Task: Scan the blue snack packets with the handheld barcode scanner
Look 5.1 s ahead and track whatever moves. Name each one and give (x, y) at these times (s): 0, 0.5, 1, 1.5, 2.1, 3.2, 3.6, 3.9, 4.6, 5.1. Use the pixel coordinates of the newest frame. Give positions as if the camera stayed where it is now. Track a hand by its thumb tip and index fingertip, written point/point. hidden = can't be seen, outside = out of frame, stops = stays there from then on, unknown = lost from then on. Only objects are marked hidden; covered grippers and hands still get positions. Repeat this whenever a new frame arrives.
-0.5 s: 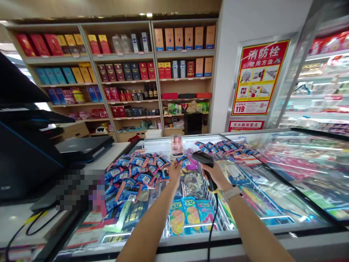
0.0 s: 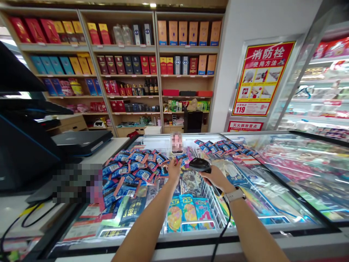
black and yellow barcode scanner: (202, 167) (200, 166) (137, 170) (162, 160) (238, 161) (226, 158) (203, 165) (202, 170) (188, 164) (167, 168)
blue snack packet: (181, 159) (178, 157) (118, 163) hidden hidden hidden hidden hidden hidden hidden
blue snack packet: hidden hidden hidden hidden (212, 142) (192, 154) (182, 161) (183, 160) (169, 157) (149, 159)
right hand: (199, 173)/(208, 184) (195, 160)/(192, 160) (137, 159)/(134, 160) (162, 151)/(159, 153) (238, 153)/(234, 153) (224, 151)/(222, 155) (198, 169)/(202, 176) (198, 173)/(202, 179) (187, 156)/(184, 156) (167, 160)/(163, 162)

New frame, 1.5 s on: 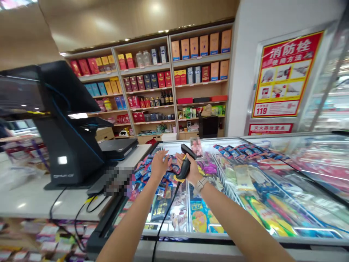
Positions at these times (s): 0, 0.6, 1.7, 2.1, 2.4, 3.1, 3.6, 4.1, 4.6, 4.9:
black and yellow barcode scanner: (186, 162) (264, 164) (250, 161) (225, 167) (226, 171) (211, 166) (190, 170) (236, 163) (237, 160) (237, 160)
blue snack packet: hidden (232, 145) (213, 157) (203, 163) (204, 162) (191, 160) (172, 161) hidden hidden hidden
left hand: (168, 156)/(170, 151) (235, 152)/(239, 149) unknown
right hand: (186, 154)/(182, 155) (264, 156)/(259, 156) (247, 153)/(245, 158) (221, 170)/(226, 177) (221, 175)/(226, 180) (208, 158)/(206, 158) (189, 162)/(186, 164) (235, 155)/(233, 157) (239, 153)/(235, 155) (238, 153)/(236, 155)

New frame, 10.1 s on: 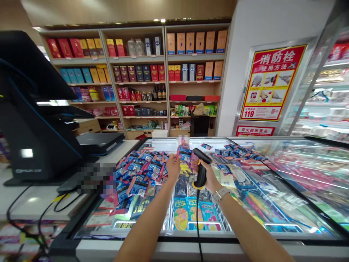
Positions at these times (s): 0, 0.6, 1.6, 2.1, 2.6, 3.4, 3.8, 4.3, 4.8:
black and yellow barcode scanner: (202, 167) (151, 168) (238, 175) (235, 173) (205, 162) (199, 164) (152, 163) (148, 168) (230, 163)
blue snack packet: (184, 154) (131, 161) hidden hidden hidden hidden hidden hidden hidden
blue snack packet: hidden (222, 172) (226, 163) (220, 162) (192, 162) (181, 154) (132, 162) (121, 165) hidden
left hand: (180, 155)/(179, 158) (135, 160)/(136, 158) (223, 161)/(223, 162) (217, 162)/(211, 161) (187, 160)/(187, 164) (177, 155)/(178, 157) (126, 160)/(127, 153) (129, 163)/(128, 155) (206, 154)/(208, 149)
right hand: (198, 159)/(197, 161) (152, 159)/(148, 160) (241, 167)/(239, 169) (235, 163)/(234, 166) (201, 166)/(205, 169) (196, 157)/(194, 157) (153, 154)/(149, 157) (148, 159)/(145, 162) (230, 154)/(228, 156)

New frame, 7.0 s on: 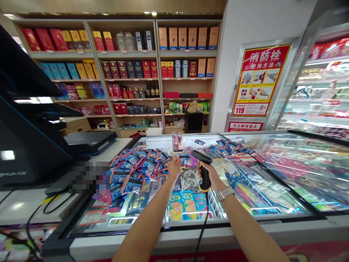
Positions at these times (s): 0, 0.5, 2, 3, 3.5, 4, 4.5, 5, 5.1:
black and yellow barcode scanner: (203, 167) (139, 163) hidden (236, 148) (247, 145) (248, 147) (265, 156) (233, 162) (232, 161)
blue snack packet: (184, 159) (123, 161) hidden hidden hidden hidden hidden hidden hidden
bunch of blue snack packets: (228, 149) (228, 149) (221, 149) (217, 156) (216, 159) (220, 159) (226, 160) (222, 157) (222, 157)
left hand: (182, 157)/(181, 163) (118, 160)/(121, 153) (210, 139)/(207, 136) (216, 149)/(217, 146) (222, 138)/(219, 136) unknown
right hand: (199, 162)/(199, 166) (138, 154)/(134, 157) unknown

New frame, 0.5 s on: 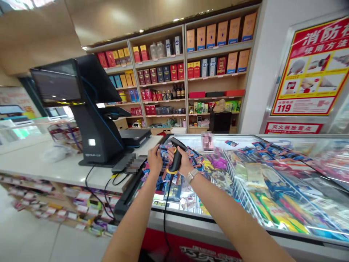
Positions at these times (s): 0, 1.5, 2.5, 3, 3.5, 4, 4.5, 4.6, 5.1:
black and yellow barcode scanner: (177, 154) hidden (283, 149) (300, 148) (301, 149) (333, 162) (280, 165) (279, 163) (242, 159)
bunch of blue snack packets: (267, 153) (258, 151) (254, 157) (253, 160) (259, 161) (270, 161) (265, 158) stops
blue snack packet: hidden hidden hidden hidden hidden hidden (255, 160) (254, 156) (224, 159)
left hand: (159, 150)/(161, 145) (244, 138)/(240, 135) (253, 149)/(254, 146) (260, 138)/(256, 136) unknown

